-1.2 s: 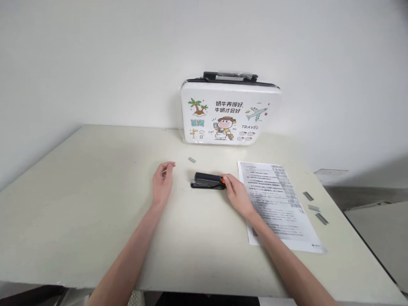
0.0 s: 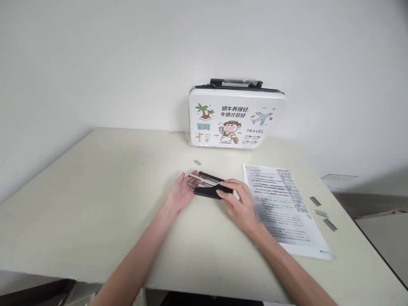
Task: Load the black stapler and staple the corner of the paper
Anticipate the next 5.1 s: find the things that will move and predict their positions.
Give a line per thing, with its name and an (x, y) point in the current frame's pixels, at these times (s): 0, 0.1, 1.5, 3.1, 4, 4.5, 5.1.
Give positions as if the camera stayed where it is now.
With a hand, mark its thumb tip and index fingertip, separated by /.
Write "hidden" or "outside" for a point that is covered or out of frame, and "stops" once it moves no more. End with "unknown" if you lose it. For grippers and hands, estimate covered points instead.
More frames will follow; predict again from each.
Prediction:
black stapler with orange button: (212, 186) (215, 184) (199, 157) (196, 154) stops
printed paper: (280, 206) (280, 206) (280, 206) (280, 206) (280, 206) (279, 204) (227, 219)
strip of staples: (191, 185) (190, 184) (186, 180) (324, 203) stops
left hand: (188, 172)/(196, 173) (188, 171)/(192, 174) (178, 174)/(181, 172) (212, 183)/(218, 185) (215, 186)/(218, 188) (215, 186)/(219, 189) (211, 195)/(212, 186)
right hand: (227, 195)/(216, 194) (231, 193)/(221, 190) (200, 161)/(206, 159) (344, 206)/(337, 204) (338, 219)/(330, 219) (294, 223)/(291, 205) (243, 236)/(238, 213)

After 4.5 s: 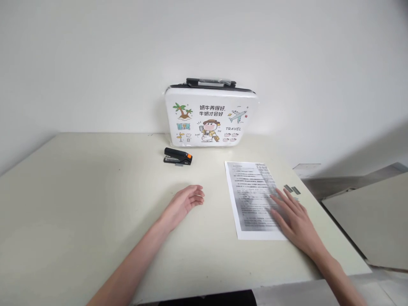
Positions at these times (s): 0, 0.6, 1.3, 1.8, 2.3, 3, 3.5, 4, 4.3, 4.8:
black stapler with orange button: (178, 156) (178, 156) (178, 156) (178, 156) (179, 161) (209, 165) (241, 212) stops
printed paper: (259, 197) (212, 219) (172, 220) (168, 221) (170, 221) (168, 221) (166, 217) (161, 215) (166, 214) (166, 214)
left hand: (198, 188)/(202, 190) (194, 197)/(194, 188) (153, 189)/(151, 176) (148, 189)/(149, 178) (147, 190)/(149, 181) (145, 190)/(148, 181) (147, 186)/(148, 178) (147, 181)/(146, 175) (204, 207)/(207, 203) (229, 214)/(226, 211)
right hand: (273, 214)/(269, 197) (228, 234)/(221, 212) (183, 237)/(179, 213) (184, 224)/(181, 204) (182, 166)/(189, 155) (208, 169)/(215, 166) (248, 218)/(248, 207) (261, 209)/(251, 204) (263, 208)/(251, 205) (264, 206)/(251, 204)

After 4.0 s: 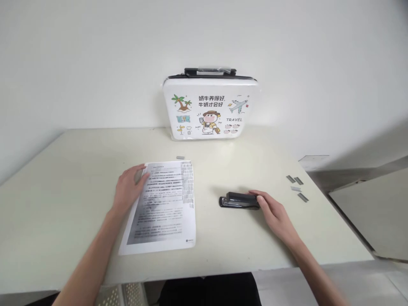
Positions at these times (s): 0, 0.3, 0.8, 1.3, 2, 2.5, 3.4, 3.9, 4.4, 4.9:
black stapler with orange button: (240, 201) (240, 200) (241, 200) (241, 200) (240, 200) (240, 201) (240, 200) (239, 208) (242, 209) (239, 212)
printed paper: (163, 204) (165, 202) (165, 202) (165, 202) (165, 202) (165, 202) (165, 202) (165, 202) (165, 202) (163, 216)
strip of staples: (180, 157) (180, 157) (180, 157) (180, 157) (199, 174) (211, 191) (218, 199) (214, 216) hidden hidden
left hand: (148, 173)/(147, 168) (201, 196)/(205, 193) (227, 203)/(224, 200) (186, 169)/(188, 168) (199, 176)/(200, 173) (209, 192)/(213, 192) (220, 201)/(219, 202) (214, 221)/(217, 217) (231, 215)/(221, 207) (179, 298)/(185, 243)
right hand: (258, 198)/(249, 194) (260, 197)/(249, 195) (261, 195)/(249, 194) (260, 196)/(249, 194) (259, 195)/(248, 195) (260, 195)/(248, 194) (260, 195)/(248, 194) (247, 211)/(244, 201) (246, 212)/(245, 206) (246, 217)/(245, 208)

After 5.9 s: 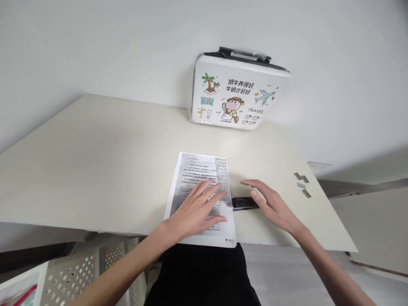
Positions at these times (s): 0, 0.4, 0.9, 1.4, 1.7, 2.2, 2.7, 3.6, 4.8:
black stapler with orange button: (244, 203) (235, 204) (232, 204) (232, 204) (232, 204) (231, 204) (229, 203) (237, 203) (257, 195)
printed paper: (201, 197) (200, 198) (201, 199) (202, 199) (201, 198) (200, 197) (199, 195) (197, 196) (197, 206)
left hand: (226, 221)/(227, 195) (233, 218)/(232, 188) stops
right hand: (251, 192)/(242, 183) (228, 188)/(220, 181) (226, 188)/(221, 180) (226, 187)/(221, 180) (226, 187)/(221, 181) (225, 187)/(221, 181) (224, 189)/(219, 178) (242, 195)/(231, 191) (264, 208)/(269, 196)

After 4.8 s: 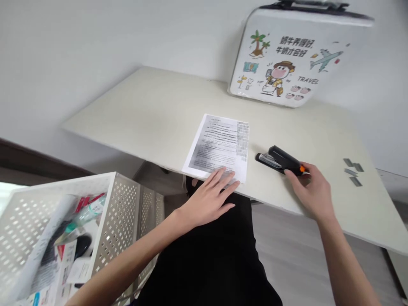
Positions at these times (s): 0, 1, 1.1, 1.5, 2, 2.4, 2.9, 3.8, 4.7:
black stapler with orange button: (282, 162) (287, 169) (289, 168) (291, 168) (291, 167) (291, 166) (281, 163) (277, 163) (276, 161)
printed paper: (220, 147) (220, 155) (220, 156) (219, 156) (220, 153) (222, 150) (221, 142) hidden (223, 142)
left hand: (235, 206)/(240, 184) (223, 200)/(233, 185) (223, 201)/(234, 185) (224, 202)/(234, 185) (222, 202)/(234, 184) (220, 199)/(233, 182) (223, 173)/(223, 152) unknown
right hand: (287, 172)/(296, 166) (283, 180)/(300, 175) (284, 180)/(301, 175) (287, 182)/(305, 176) (288, 182)/(306, 174) (286, 182)/(306, 174) (281, 175)/(295, 170) (281, 172)/(287, 169) (281, 168)/(285, 166)

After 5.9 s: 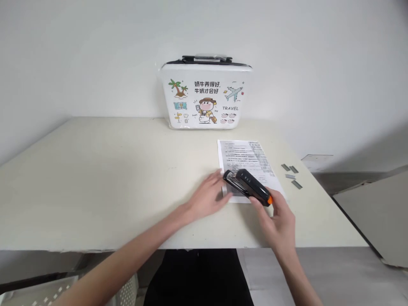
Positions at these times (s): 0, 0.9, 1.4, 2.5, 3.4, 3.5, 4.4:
black stapler with orange button: (249, 186) (187, 171) (188, 171) (192, 164) (187, 148) (180, 146) (164, 143)
strip of staples: hidden hidden hidden (161, 168) (158, 171) (159, 171) (172, 174)
left hand: (233, 195)/(236, 182) (168, 156)/(172, 159) (159, 151)/(166, 157) (165, 156)/(170, 156) (165, 158)/(166, 158) (163, 158)/(165, 158) (170, 158)/(181, 162)
right hand: (254, 199)/(258, 190) (202, 164)/(198, 172) (194, 176)/(194, 168) (210, 170)/(197, 166) (189, 152)/(193, 147) (181, 150)/(185, 145) (173, 176)/(171, 175)

